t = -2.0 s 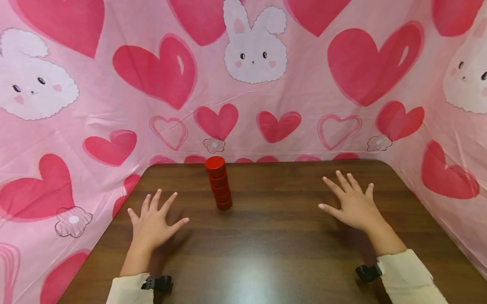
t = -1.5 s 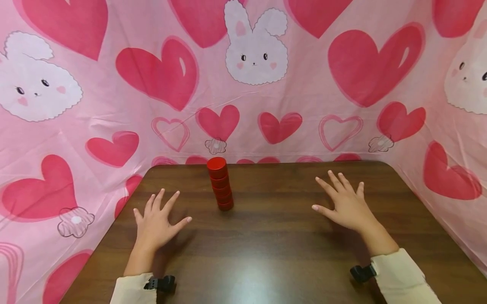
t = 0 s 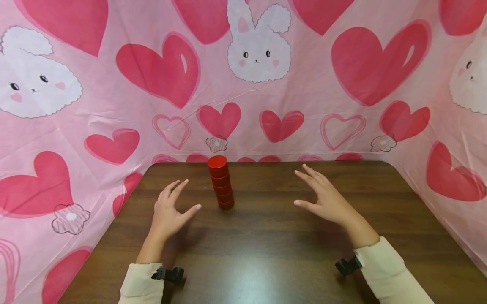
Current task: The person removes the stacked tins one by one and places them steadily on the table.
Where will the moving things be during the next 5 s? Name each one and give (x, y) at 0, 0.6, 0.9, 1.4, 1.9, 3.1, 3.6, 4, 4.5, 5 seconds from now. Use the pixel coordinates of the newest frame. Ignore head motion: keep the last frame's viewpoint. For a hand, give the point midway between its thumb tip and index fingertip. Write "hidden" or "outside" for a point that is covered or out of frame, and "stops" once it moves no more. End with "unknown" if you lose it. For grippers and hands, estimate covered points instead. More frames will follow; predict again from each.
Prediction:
left hand: (192, 195) (199, 190) (203, 189) (208, 184) (209, 181) (216, 178) stops
right hand: (296, 189) (281, 189) (274, 187) (263, 186) (253, 180) (228, 171) (219, 166) stops

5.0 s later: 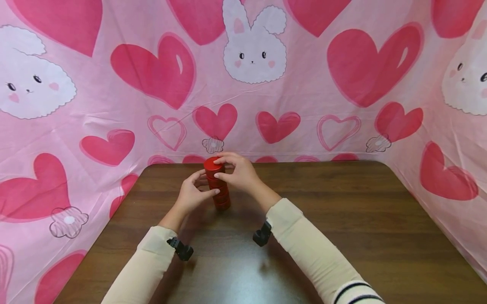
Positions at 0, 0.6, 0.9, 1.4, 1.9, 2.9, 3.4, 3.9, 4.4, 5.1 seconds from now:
round red tin: (214, 166) (218, 165) (221, 165) (226, 166) (232, 167) (243, 172) (250, 175) (254, 180) (257, 185) (257, 190)
right hand: (213, 168) (217, 168) (221, 168) (226, 169) (233, 170) (244, 176) (251, 178) (254, 183) (258, 188) (258, 194)

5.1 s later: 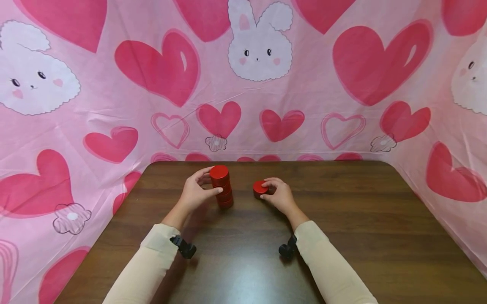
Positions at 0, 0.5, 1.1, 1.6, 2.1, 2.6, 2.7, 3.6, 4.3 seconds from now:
right hand: (262, 193) (263, 192) (263, 185) (255, 181) (247, 178) (237, 175) (235, 175) (222, 173) (222, 172)

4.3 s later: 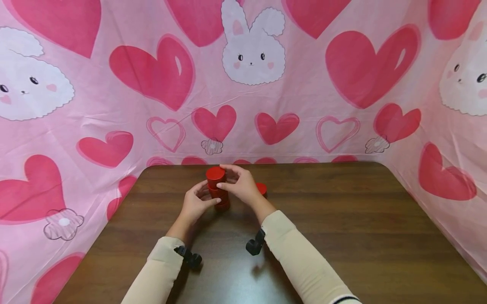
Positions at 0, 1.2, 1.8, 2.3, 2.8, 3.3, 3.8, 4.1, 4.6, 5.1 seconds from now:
round red tin: (216, 177) (222, 180) (230, 184) (238, 185) (245, 187) (250, 187) (256, 187) (260, 186) (271, 181) (279, 180)
right hand: (218, 175) (224, 180) (233, 185) (241, 187) (248, 189) (253, 189) (259, 190) (264, 189) (276, 184) (283, 183)

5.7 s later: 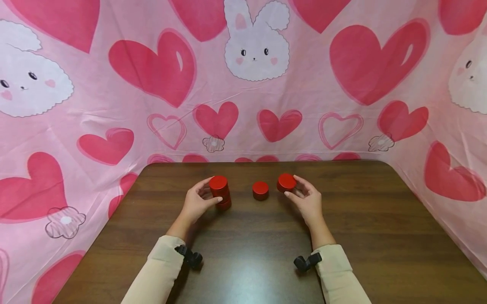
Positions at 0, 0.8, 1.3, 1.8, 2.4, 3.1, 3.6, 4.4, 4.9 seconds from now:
right hand: (291, 186) (291, 191) (292, 192) (293, 189) (285, 185) (262, 187) (243, 186) (223, 184) (220, 186)

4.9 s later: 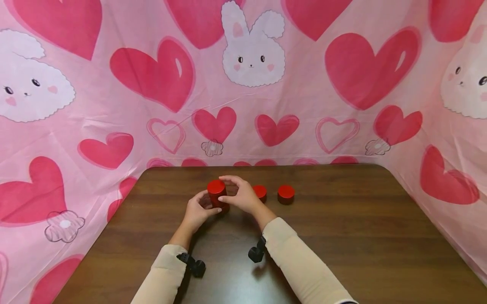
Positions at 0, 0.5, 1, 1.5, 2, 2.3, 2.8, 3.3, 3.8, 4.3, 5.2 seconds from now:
round red tin: (217, 189) (217, 189) (217, 188) (218, 189) (221, 188) (225, 188) (231, 189) (240, 190) (249, 192) (261, 190) (283, 187)
right hand: (218, 189) (216, 191) (217, 191) (218, 192) (222, 191) (226, 190) (233, 192) (242, 194) (251, 197) (263, 195) (285, 192)

